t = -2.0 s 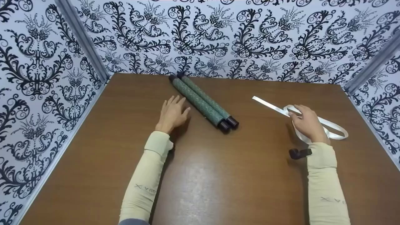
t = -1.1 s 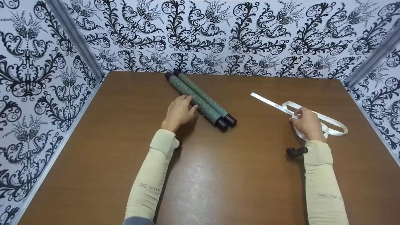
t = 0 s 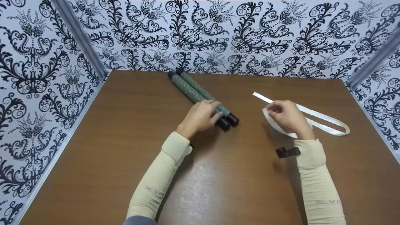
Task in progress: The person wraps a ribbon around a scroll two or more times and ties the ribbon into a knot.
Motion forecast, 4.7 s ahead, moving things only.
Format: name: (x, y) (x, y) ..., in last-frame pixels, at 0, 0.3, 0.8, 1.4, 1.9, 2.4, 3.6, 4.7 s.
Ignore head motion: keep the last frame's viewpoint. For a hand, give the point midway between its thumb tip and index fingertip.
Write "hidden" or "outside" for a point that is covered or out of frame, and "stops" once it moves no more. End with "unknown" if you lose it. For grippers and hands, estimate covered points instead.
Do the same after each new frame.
white satin ribbon: (323, 116) (314, 114) (310, 112) (311, 113) (312, 113) (300, 126) (306, 126) (247, 117)
left hand: (223, 109) (231, 113) (239, 116) (235, 119) (222, 109) (204, 96) (165, 96) (149, 113)
right hand: (270, 113) (254, 116) (238, 119) (240, 118) (236, 125) (241, 140) (256, 130) (253, 121)

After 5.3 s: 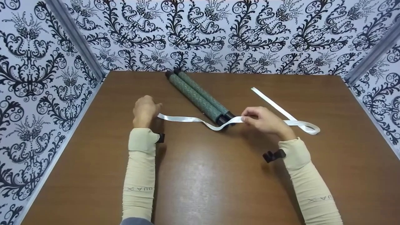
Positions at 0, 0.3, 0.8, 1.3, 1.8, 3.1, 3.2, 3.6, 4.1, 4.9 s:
white satin ribbon: (238, 119) (235, 122) (232, 124) (229, 119) (229, 119) (229, 117) (229, 117) (230, 116) (229, 115) (232, 116)
left hand: (159, 107) (182, 103) (216, 110) (234, 115) (234, 118) (226, 120) (225, 120) (223, 119) (217, 117) (212, 118)
right hand: (242, 122) (240, 123) (236, 125) (232, 120) (233, 118) (234, 120) (235, 119) (238, 119) (243, 119) (253, 121)

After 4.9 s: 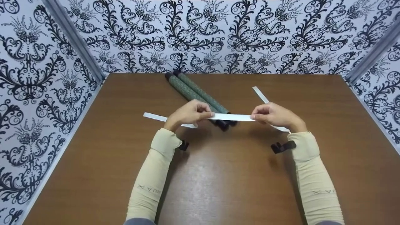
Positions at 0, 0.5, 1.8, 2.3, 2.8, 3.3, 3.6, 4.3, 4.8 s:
white satin ribbon: (233, 117) (232, 119) (225, 128) (225, 126) (226, 126) (225, 126) (226, 127) (231, 130) (233, 131)
left hand: (212, 119) (201, 122) (164, 133) (154, 132) (145, 131) (133, 131) (127, 131) (119, 128) (118, 128)
right hand: (253, 121) (263, 122) (286, 130) (296, 127) (307, 125) (320, 125) (328, 126) (344, 132) (353, 134)

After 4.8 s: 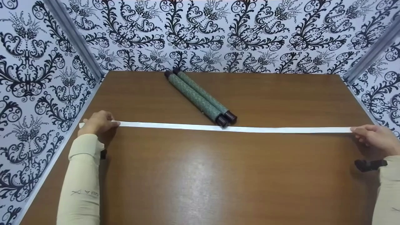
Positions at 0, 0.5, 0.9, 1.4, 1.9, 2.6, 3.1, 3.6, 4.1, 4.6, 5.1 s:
left hand: (117, 125) (117, 125) (129, 119) (153, 120) (181, 124) (191, 124) (194, 116) (191, 100) (193, 92) (198, 92) (201, 91)
right hand: (350, 132) (356, 129) (361, 120) (342, 108) (291, 117) (264, 128) stops

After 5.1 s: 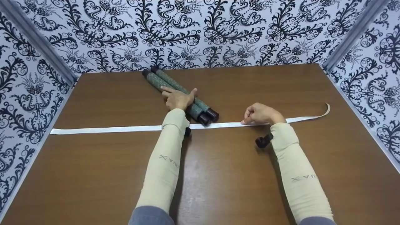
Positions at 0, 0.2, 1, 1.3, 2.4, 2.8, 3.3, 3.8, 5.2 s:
green rolled scroll: (179, 94) (180, 94) (179, 94) (182, 95) (201, 109) (207, 115) (211, 123) (211, 125) (211, 129)
left hand: (180, 89) (180, 90) (179, 90) (182, 90) (202, 104) (210, 111) (215, 118) (215, 122) (204, 116)

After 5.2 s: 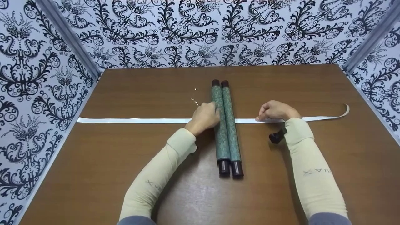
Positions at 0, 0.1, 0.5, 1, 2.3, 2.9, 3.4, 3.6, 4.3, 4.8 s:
left hand: (219, 111) (216, 112) (213, 108) (204, 112) (202, 120) (201, 120) (202, 118) (202, 118) (206, 109) (215, 105)
right hand: (260, 120) (260, 121) (260, 120) (261, 120) (253, 119) (252, 124) (253, 120) (253, 119) (256, 113) (246, 111)

